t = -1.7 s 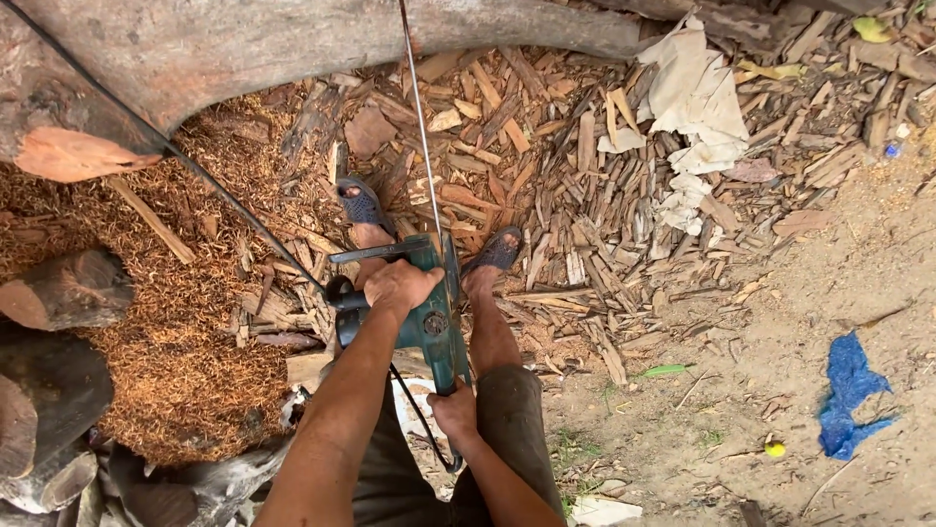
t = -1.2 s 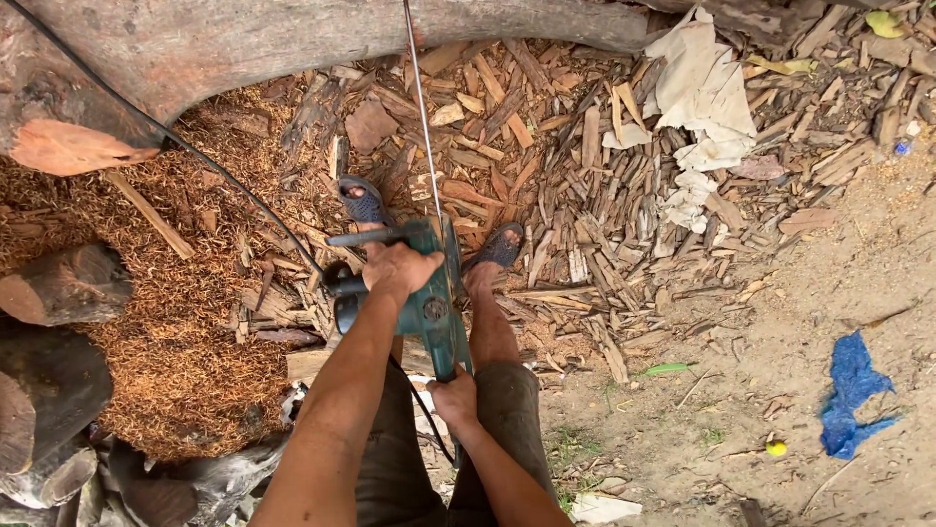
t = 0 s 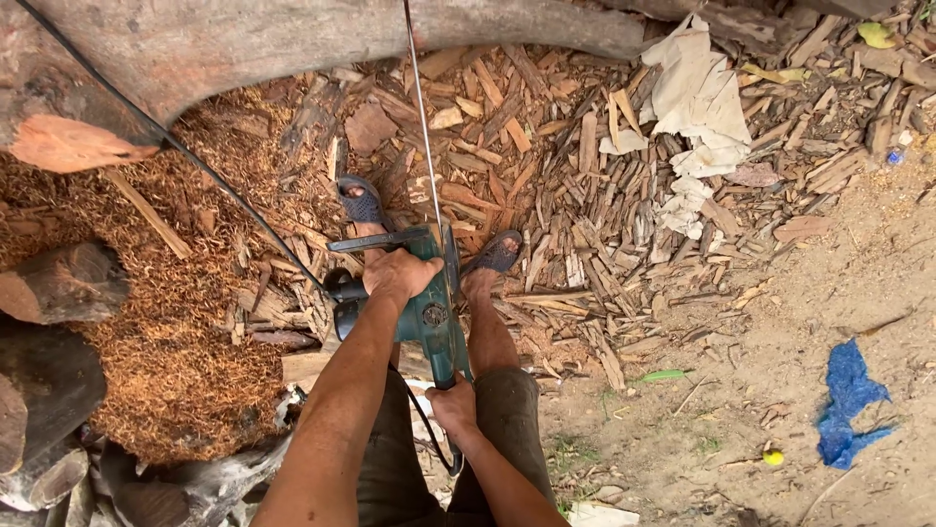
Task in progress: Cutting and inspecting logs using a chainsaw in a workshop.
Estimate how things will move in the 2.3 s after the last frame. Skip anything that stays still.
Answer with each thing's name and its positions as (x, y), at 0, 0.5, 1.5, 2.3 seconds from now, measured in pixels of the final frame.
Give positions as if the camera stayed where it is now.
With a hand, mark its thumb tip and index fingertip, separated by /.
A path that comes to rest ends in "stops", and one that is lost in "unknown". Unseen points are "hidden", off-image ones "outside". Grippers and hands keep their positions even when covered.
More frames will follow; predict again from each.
teal electric chainsaw: (429, 302) (421, 254) (420, 312) (260, 295)
left hand: (443, 262)/(406, 270) (436, 205)/(408, 229) (432, 277)/(404, 306) (224, 319)/(208, 334)
right hand: (430, 390)/(436, 381) (423, 349)/(431, 339) (425, 407)/(439, 387) (337, 396)/(356, 329)

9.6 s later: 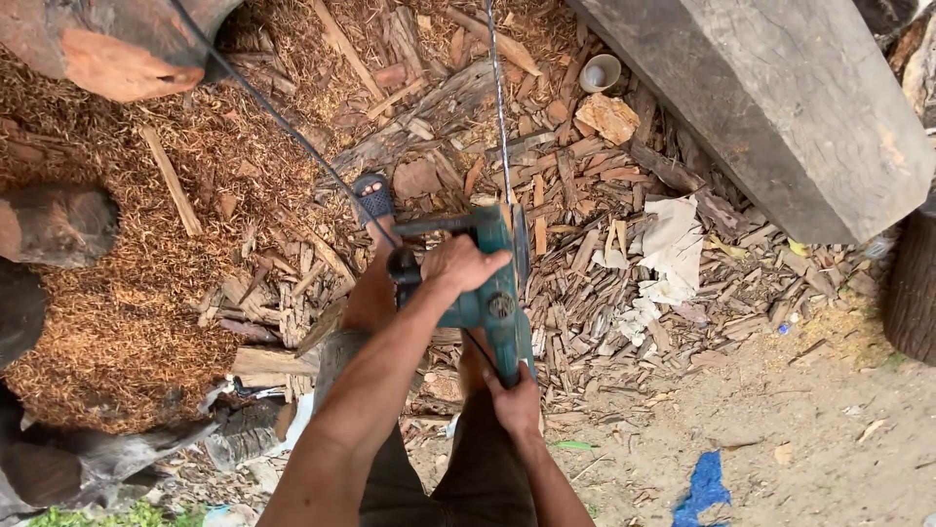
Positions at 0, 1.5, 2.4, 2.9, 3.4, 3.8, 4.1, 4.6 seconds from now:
teal electric chainsaw: (490, 285) (489, 241) (485, 244) (492, 255) (502, 252) (382, 321) (262, 340) (38, 378)
left hand: (506, 257)/(475, 272) (509, 208)/(471, 223) (506, 210)/(470, 226) (509, 220)/(476, 236) (515, 216)/(469, 234) (384, 304)/(363, 326) (299, 348)/(289, 369) (149, 396)/(176, 403)
right hand: (486, 373)/(505, 365) (485, 336)/(503, 329) (490, 340)/(508, 328) (497, 347)/(520, 329) (500, 331)/(521, 308) (464, 388)/(471, 347) (426, 393)/(428, 352) (506, 174)/(560, 121)

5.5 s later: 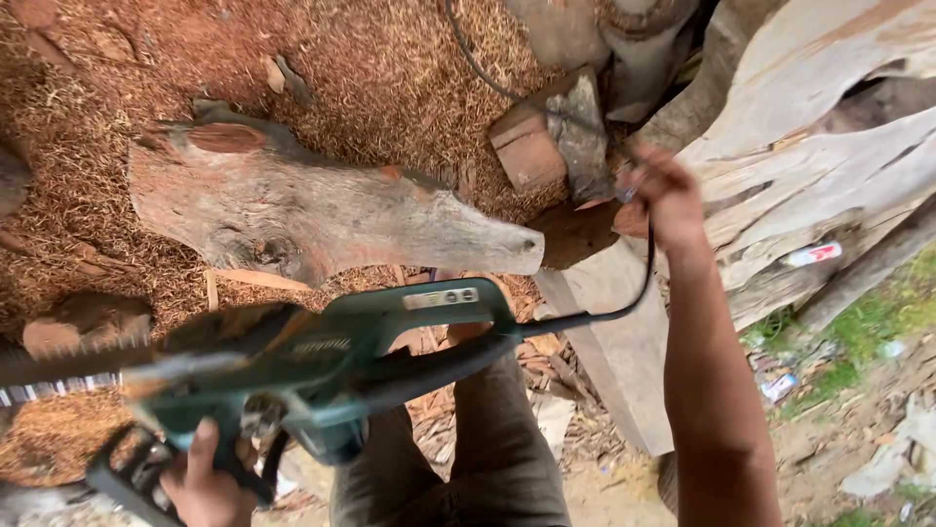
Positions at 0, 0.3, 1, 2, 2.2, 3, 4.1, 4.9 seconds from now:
teal electric chainsaw: (278, 378) (352, 103) (417, 68) (269, 201) stops
large grey log with flared end: (314, 212) (314, 212) (360, 228) (23, 303) outside outside outside outside
left hand: (207, 421)/(225, 424) (313, 133)/(285, 149) (375, 57)/(358, 43) outside/(91, 367) outside outside outside outside
right hand: (639, 168)/(643, 148) (627, 206)/(634, 192) (536, 215)/(525, 231) (19, 386)/(82, 338) outside outside outside outside

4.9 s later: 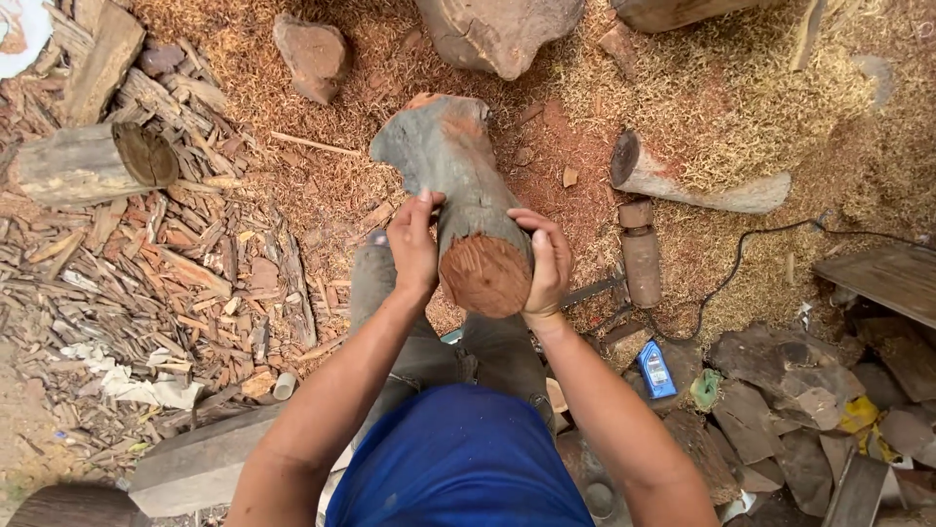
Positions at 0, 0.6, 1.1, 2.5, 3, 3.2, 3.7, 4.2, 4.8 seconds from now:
large grey log with flared end: (456, 190) (463, 187) (473, 188) (422, 190) (449, 187) (456, 185) (445, 177) (442, 172) (492, 172)
left hand: (425, 197)/(444, 201) (496, 283)/(456, 233) (533, 280)/(472, 259) (481, 259)/(432, 248) (531, 273)/(454, 256) (537, 273)/(446, 257) (526, 268)/(431, 252) (516, 269)/(423, 255) (624, 280)/(578, 213)
right hand: (542, 233)/(521, 224) (555, 232)/(535, 226) (556, 213)/(548, 205) (498, 240)/(466, 184) (561, 240)/(528, 182) (583, 222)/(556, 163) (570, 244)/(530, 189) (552, 245)/(522, 190) (695, 204)/(678, 192)

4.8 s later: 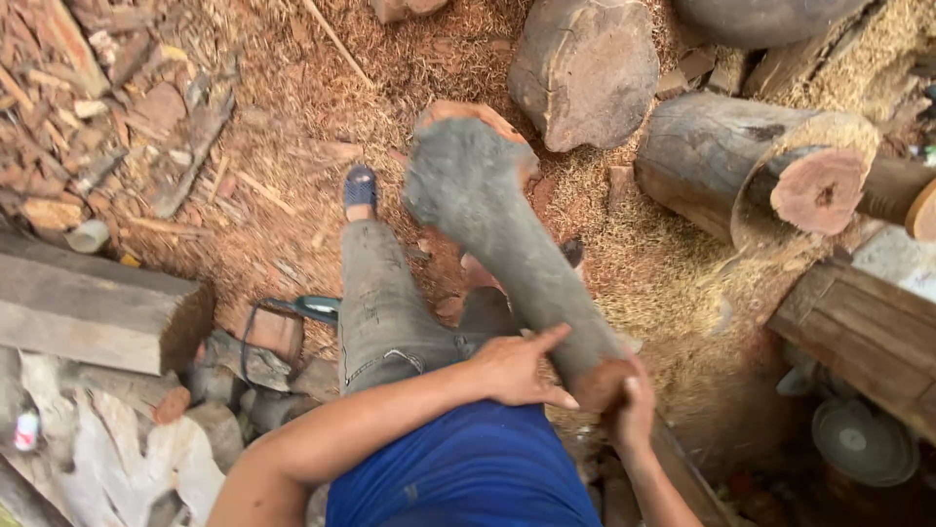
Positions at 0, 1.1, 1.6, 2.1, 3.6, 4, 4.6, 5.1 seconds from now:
large grey log with flared end: (497, 227) (506, 235) (461, 242) (481, 236) (584, 267) stops
left hand: (566, 412)/(558, 330) (387, 259)/(367, 230) (450, 301)/(433, 271) (456, 308)/(454, 258) (350, 229)/(348, 171) (324, 179)/(310, 133) (286, 196)/(271, 158) (264, 204)/(247, 169)
right hand: (632, 378)/(620, 354) (576, 375)/(593, 358) (469, 389)/(512, 355) (563, 400)/(559, 359) (581, 404)/(565, 381) (338, 380)/(333, 372) (462, 320)/(473, 305) (405, 334)/(410, 326)

